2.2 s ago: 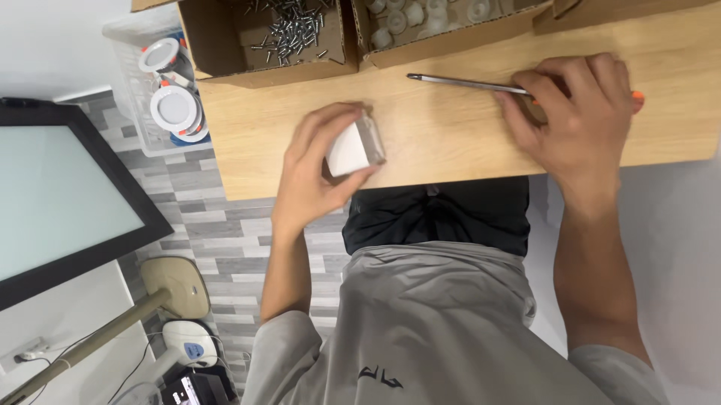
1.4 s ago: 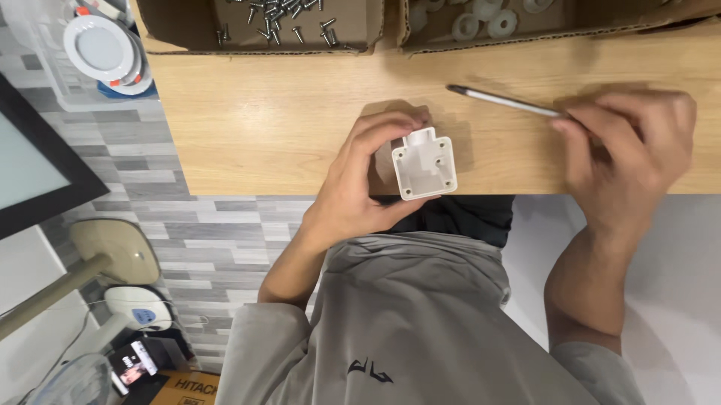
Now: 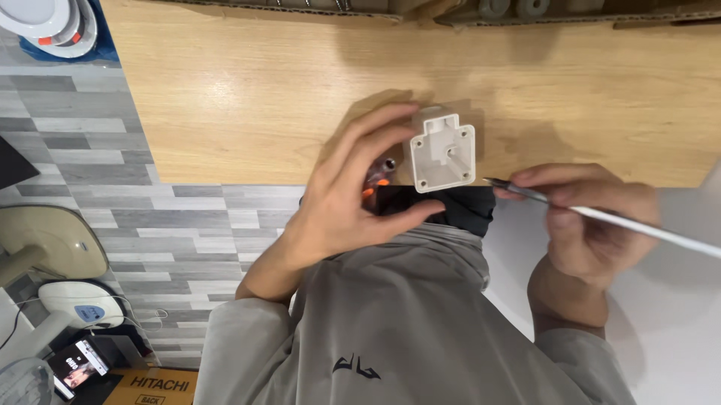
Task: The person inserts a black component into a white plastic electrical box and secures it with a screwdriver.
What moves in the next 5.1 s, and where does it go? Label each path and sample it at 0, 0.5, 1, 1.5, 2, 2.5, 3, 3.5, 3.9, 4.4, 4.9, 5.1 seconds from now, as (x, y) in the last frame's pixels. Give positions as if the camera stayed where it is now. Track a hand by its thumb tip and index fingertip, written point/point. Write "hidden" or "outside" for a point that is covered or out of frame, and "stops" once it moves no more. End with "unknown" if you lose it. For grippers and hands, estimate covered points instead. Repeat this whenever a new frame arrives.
white plastic electrical box: (443, 153) (440, 143) stops
metal screwdriver shaft with black tips: (608, 218) (515, 220) (493, 219) (490, 223) (493, 223) (489, 222) (494, 226) (496, 229) (492, 231) (499, 241) (499, 231) (498, 233)
orange screwdriver handle: (379, 180) (393, 175) (398, 178) (399, 176) (402, 178) (401, 177) (402, 181) (403, 180) (405, 182) stops
left hand: (446, 204)/(413, 128) (436, 172)/(419, 127) (433, 171)/(417, 126) (427, 173)/(415, 129) (426, 168)/(416, 129) (427, 178)/(416, 129) (428, 175)/(416, 131) (425, 181)/(416, 131) (425, 180)/(416, 133) (426, 180)/(416, 136) (426, 165)/(414, 135) (432, 170)/(415, 137)
right hand: (560, 211)/(552, 197) (471, 194)/(470, 190) (456, 192)/(454, 187) (457, 195)/(452, 186) (460, 192)/(454, 182) (458, 191)/(453, 179) (463, 185)/(450, 179) (465, 187)/(457, 183) (462, 195)/(456, 181) (464, 195)/(457, 187) (469, 193)/(462, 187) (466, 201)/(461, 192)

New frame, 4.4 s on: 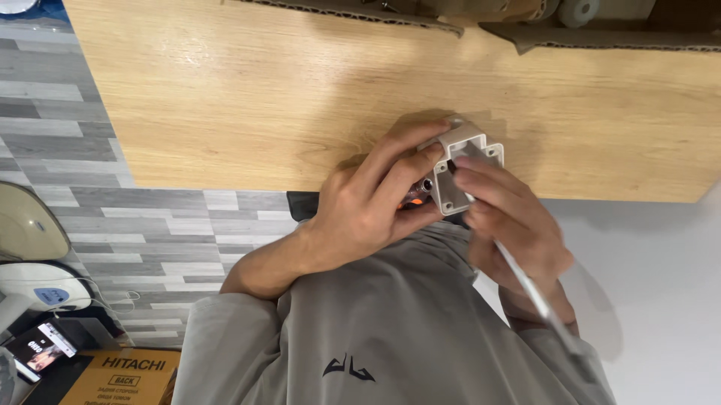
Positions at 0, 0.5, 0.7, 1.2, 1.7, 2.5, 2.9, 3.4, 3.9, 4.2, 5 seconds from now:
left hand: (446, 205)/(434, 151) (444, 184)/(432, 149) (451, 191)/(433, 151) (449, 189)/(433, 151) (449, 195)/(433, 148) (451, 203)/(433, 151) (450, 202)/(435, 149) (447, 181)/(435, 149) (456, 193)/(435, 149) (452, 191)/(436, 150) (452, 185)/(437, 148)
right hand: (481, 215)/(475, 209) (485, 213)/(484, 213) (483, 224)/(483, 218) (480, 225)/(484, 221) (480, 221)/(475, 214) (473, 220)/(478, 215) (473, 219)/(478, 215) (477, 209)/(476, 207) stops

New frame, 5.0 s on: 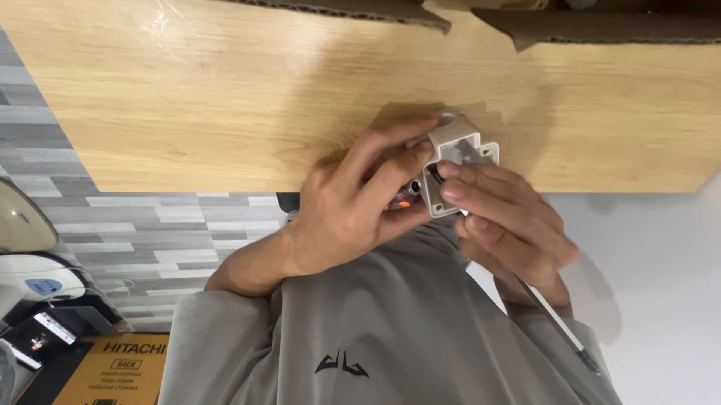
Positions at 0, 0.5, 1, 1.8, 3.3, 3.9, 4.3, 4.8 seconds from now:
white plastic electrical box: (458, 163) (460, 169) (455, 169) (454, 165) (459, 178) (455, 236) (407, 237) (417, 303)
metal screwdriver shaft with black tips: (511, 271) (553, 287) (555, 263) (547, 256) (557, 264) (642, 274) (659, 171) outside
orange screwdriver handle: (403, 198) (403, 199) (403, 201) (405, 199) (397, 192) (373, 250) (375, 290) (381, 341)
left hand: (441, 188)/(425, 148) (443, 201)/(421, 153) (439, 185)/(415, 157) (442, 195)/(417, 152) (448, 202)/(425, 158) (451, 267)/(419, 216) (351, 228)/(453, 249) (358, 310)/(457, 298)
right hand: (461, 212)/(469, 210) (495, 241)/(512, 237) (517, 223)/(531, 224) (513, 215)/(525, 215) (521, 209)/(519, 206) (610, 235)/(627, 228) (594, 142)/(605, 139) outside/(685, 392)

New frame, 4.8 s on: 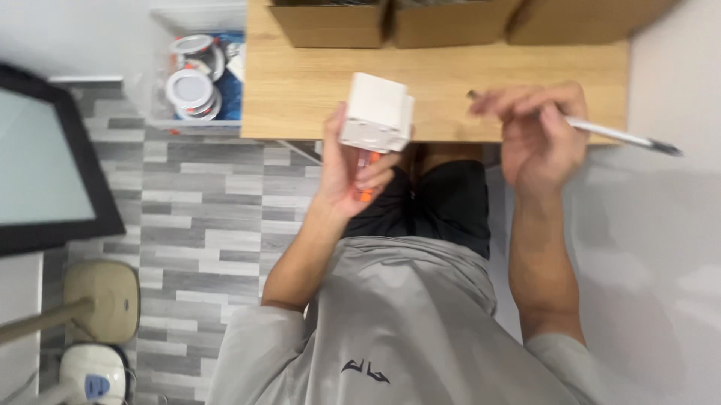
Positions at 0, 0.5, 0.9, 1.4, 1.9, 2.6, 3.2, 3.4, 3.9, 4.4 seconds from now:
white plastic electrical box: (377, 113) (370, 114) (392, 105) (433, 85) (393, 29) (391, 9) (394, 12) (401, 0) hidden hidden
metal screwdriver shaft with black tips: (575, 123) (673, 379) (650, 286) (537, 97) (513, 105) (511, 99) (506, 102) (503, 102) (500, 99) (510, 99)
orange screwdriver handle: (367, 173) (354, 174) (363, 166) (356, 115) (368, 117) (373, 104) (373, 110) (368, 101) hidden hidden
left hand: (345, 105)/(402, 117) (336, 106)/(394, 112) (366, 102)/(398, 98) (414, 119)/(413, 65) (352, 28)/(403, 19) (345, 2)/(404, 8) (348, 7)/(405, 16) outside unknown
right hand: (541, 107)/(526, 109) outside (704, 367)/(647, 371) (495, 49)/(510, 57) (479, 67)/(493, 85) (486, 60)/(486, 61) (481, 61)/(483, 60) (476, 65)/(480, 60) (479, 67)/(480, 63) (485, 63)/(483, 59)

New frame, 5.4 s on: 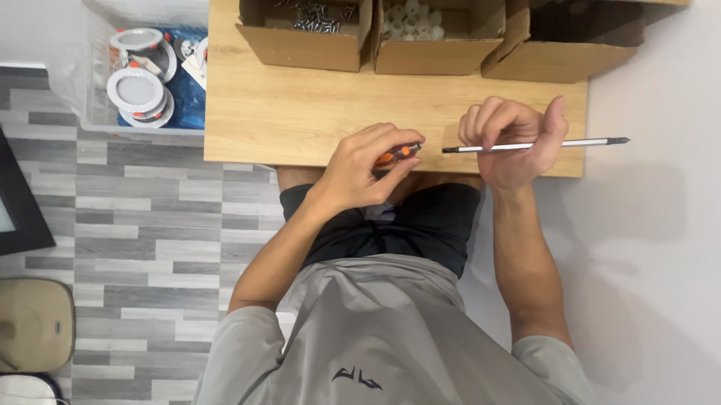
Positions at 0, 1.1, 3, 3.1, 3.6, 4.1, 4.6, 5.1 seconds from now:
metal screwdriver shaft with black tips: (535, 145) (459, 124) (446, 130) stops
orange screwdriver handle: (394, 158) (376, 163) (382, 113) stops
white electrical box with blue cover: hidden hidden (270, 56) (271, 57) (203, 61) (178, 118) (395, 141) (395, 137)
left hand: (419, 161)/(424, 140) (377, 157)/(371, 154) (269, 76)/(266, 40) (272, 79)/(265, 37) (219, 62)/(196, 47) (178, 127)/(169, 118) (405, 149)/(404, 132) (397, 137)/(399, 125)
right hand: (564, 109)/(490, 149) (455, 88)/(417, 143) (482, 119)/(477, 120) (491, 121)/(485, 123) (512, 132)/(512, 123) (457, 134)/(457, 134) (400, 164)/(407, 124) (398, 158)/(402, 126)

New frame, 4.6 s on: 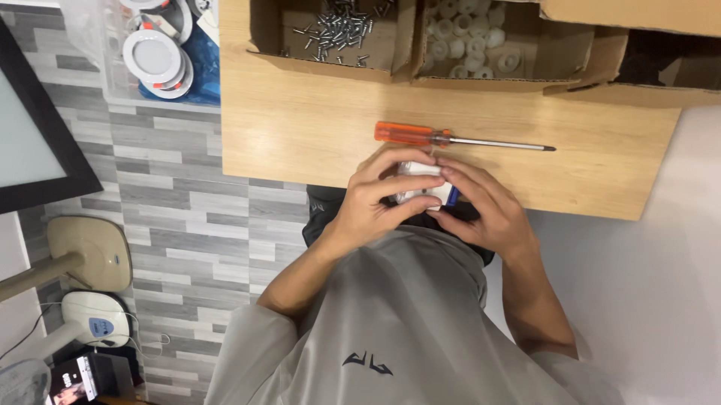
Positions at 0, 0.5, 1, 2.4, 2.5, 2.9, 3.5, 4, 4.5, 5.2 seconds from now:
white electrical box with blue cover: (428, 186) (428, 182) (432, 179) (431, 181) (431, 181) (430, 182) (423, 183) (424, 180) (437, 180) (390, 165)
left hand: (438, 201)/(439, 181) (430, 189)/(434, 177) (412, 192)/(432, 196) (428, 186)/(439, 184) (438, 187)/(444, 176) (429, 192)/(433, 197) (446, 132)/(436, 143) (521, 48)/(519, 46) (454, 198)/(449, 182) (406, 190)/(399, 170)
right hand: (430, 206)/(444, 166) (429, 198)/(438, 166) (430, 198)/(440, 169) (427, 198)/(440, 167) (426, 198)/(440, 167) (426, 198)/(441, 167) (421, 204)/(441, 168) (423, 201)/(441, 170) (463, 180)/(468, 157) (419, 132)/(420, 109)

